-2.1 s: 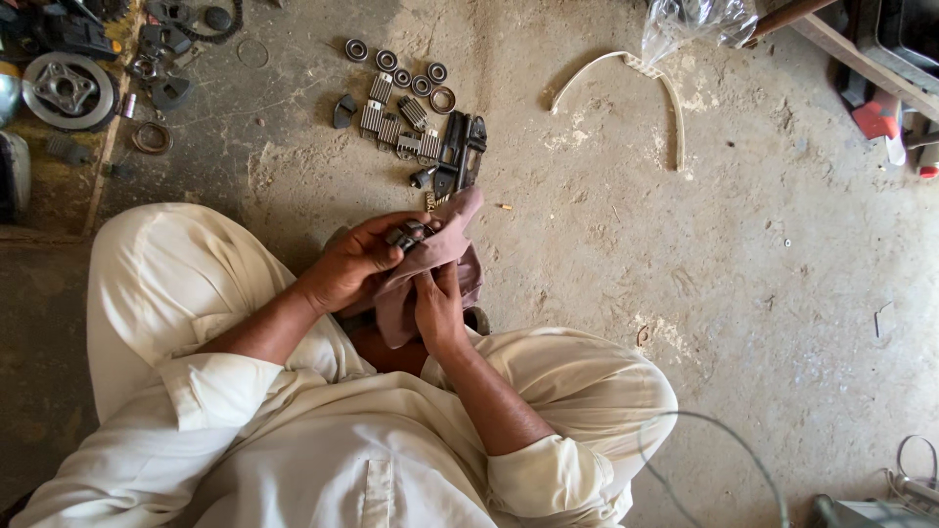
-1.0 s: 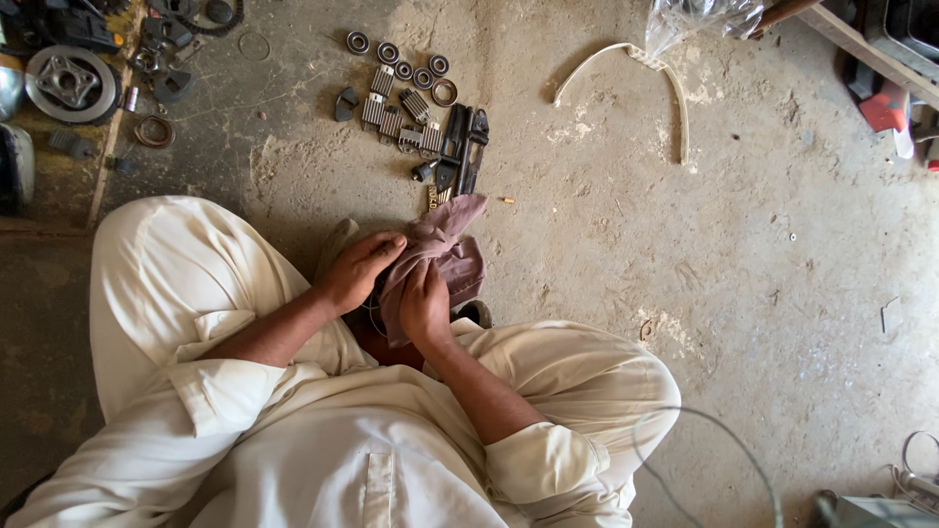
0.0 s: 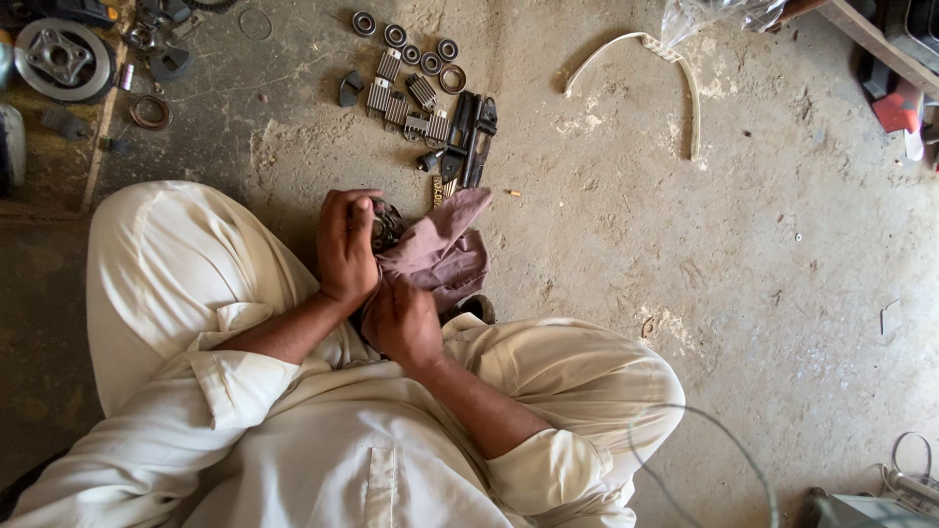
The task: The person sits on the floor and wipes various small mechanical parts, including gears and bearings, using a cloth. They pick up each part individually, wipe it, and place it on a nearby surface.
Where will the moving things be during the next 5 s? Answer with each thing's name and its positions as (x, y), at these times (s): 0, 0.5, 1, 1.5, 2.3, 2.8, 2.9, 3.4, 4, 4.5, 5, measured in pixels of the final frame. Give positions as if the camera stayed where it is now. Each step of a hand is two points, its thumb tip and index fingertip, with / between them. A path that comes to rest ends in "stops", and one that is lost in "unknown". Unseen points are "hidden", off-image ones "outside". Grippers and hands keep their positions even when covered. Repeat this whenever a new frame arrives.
mauve cleaning cloth: (440, 252) (482, 238) (447, 235) (445, 228) (445, 233) (452, 238) (452, 238) (447, 245) (451, 241) (466, 241) (443, 213)
dark round stator coil with wires: (383, 227) (373, 199) (399, 219) (403, 232) (404, 246) (410, 251) (406, 251) (401, 256) (407, 257) (403, 212) (402, 241)
left hand: (361, 199)/(374, 195) (345, 181)/(374, 159) (401, 264)/(417, 184) (409, 276)/(424, 198) (418, 285)/(426, 203) (429, 290)/(429, 215) (425, 296)/(429, 219) (412, 302)/(430, 222) (419, 301)/(434, 225) (411, 258)/(415, 187) (419, 278)/(421, 203)
right hand: (387, 281)/(381, 285) (501, 243)/(510, 211) (432, 273)/(422, 255) (430, 260)/(417, 249) (425, 250)/(424, 243) (430, 239)/(425, 240) (424, 251)/(421, 243) (429, 265)/(425, 256) (422, 257)/(423, 251) (478, 244)/(477, 248) (449, 231)/(439, 243)

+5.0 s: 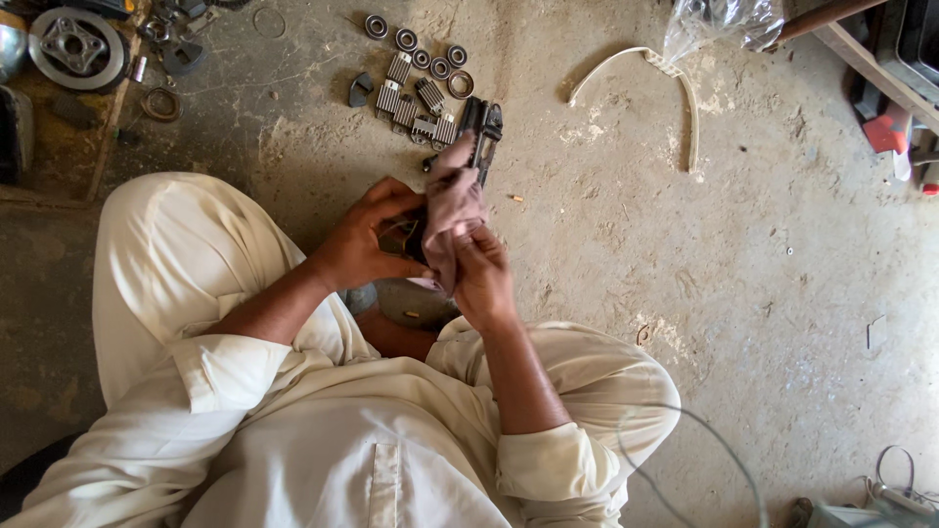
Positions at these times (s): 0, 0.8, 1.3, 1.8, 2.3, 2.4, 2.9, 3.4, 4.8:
mauve cleaning cloth: (452, 210) (463, 218) (454, 233) (454, 215) (505, 201) (506, 194) (432, 226) (441, 217) (446, 225)
dark round stator coil with wires: (411, 236) (423, 249) (426, 258) (421, 245) (387, 189) (390, 189) (393, 221) (396, 225) (419, 252)
left hand: (426, 274)/(431, 199) (435, 276)/(426, 213) (426, 280)/(436, 208) (437, 276)/(419, 181) (410, 220)/(387, 160) (405, 216)/(390, 163) (410, 225)/(412, 205) (407, 212)/(411, 212) (421, 253)/(423, 235)
right hand: (457, 228)/(447, 239) (452, 222)/(456, 223) (442, 227)/(441, 241) (448, 224)/(446, 234) (572, 224)/(537, 197) (540, 228)/(507, 205) (430, 235)/(432, 236) (427, 237)/(429, 249) (460, 232)/(452, 222)

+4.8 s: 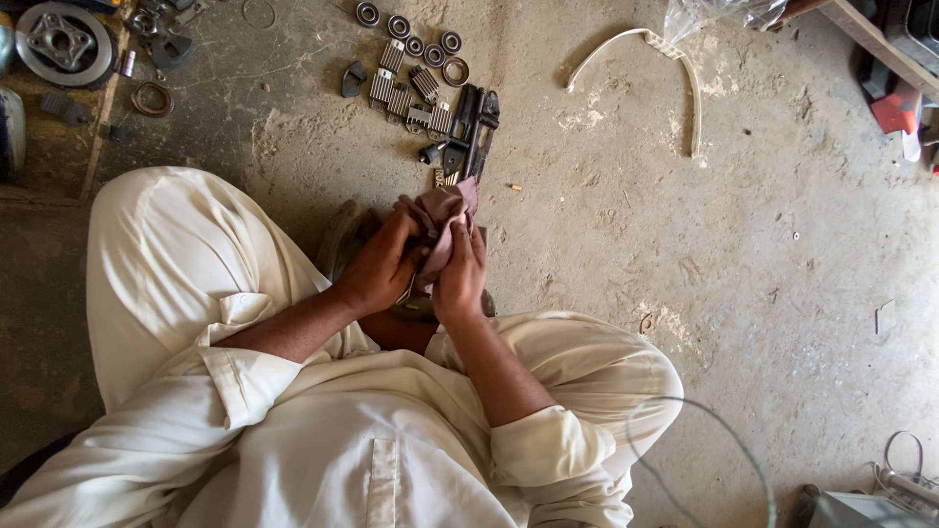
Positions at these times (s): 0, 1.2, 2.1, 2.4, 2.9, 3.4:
mauve cleaning cloth: (445, 220) (452, 213) (457, 199) (448, 204) stops
dark round stator coil with wires: (417, 246) (430, 243) (399, 209) (404, 217) (422, 241) (428, 247)
left hand: (419, 248)/(421, 229) (422, 260)/(418, 234) (406, 213)/(415, 196) (414, 226)/(425, 201) (433, 252)/(417, 234) (438, 264)/(427, 233)
right hand: (459, 227)/(451, 217) (452, 213)/(441, 211) (440, 230)/(447, 210) (434, 229)/(432, 203) (448, 222)/(437, 205) (454, 222)/(442, 204)

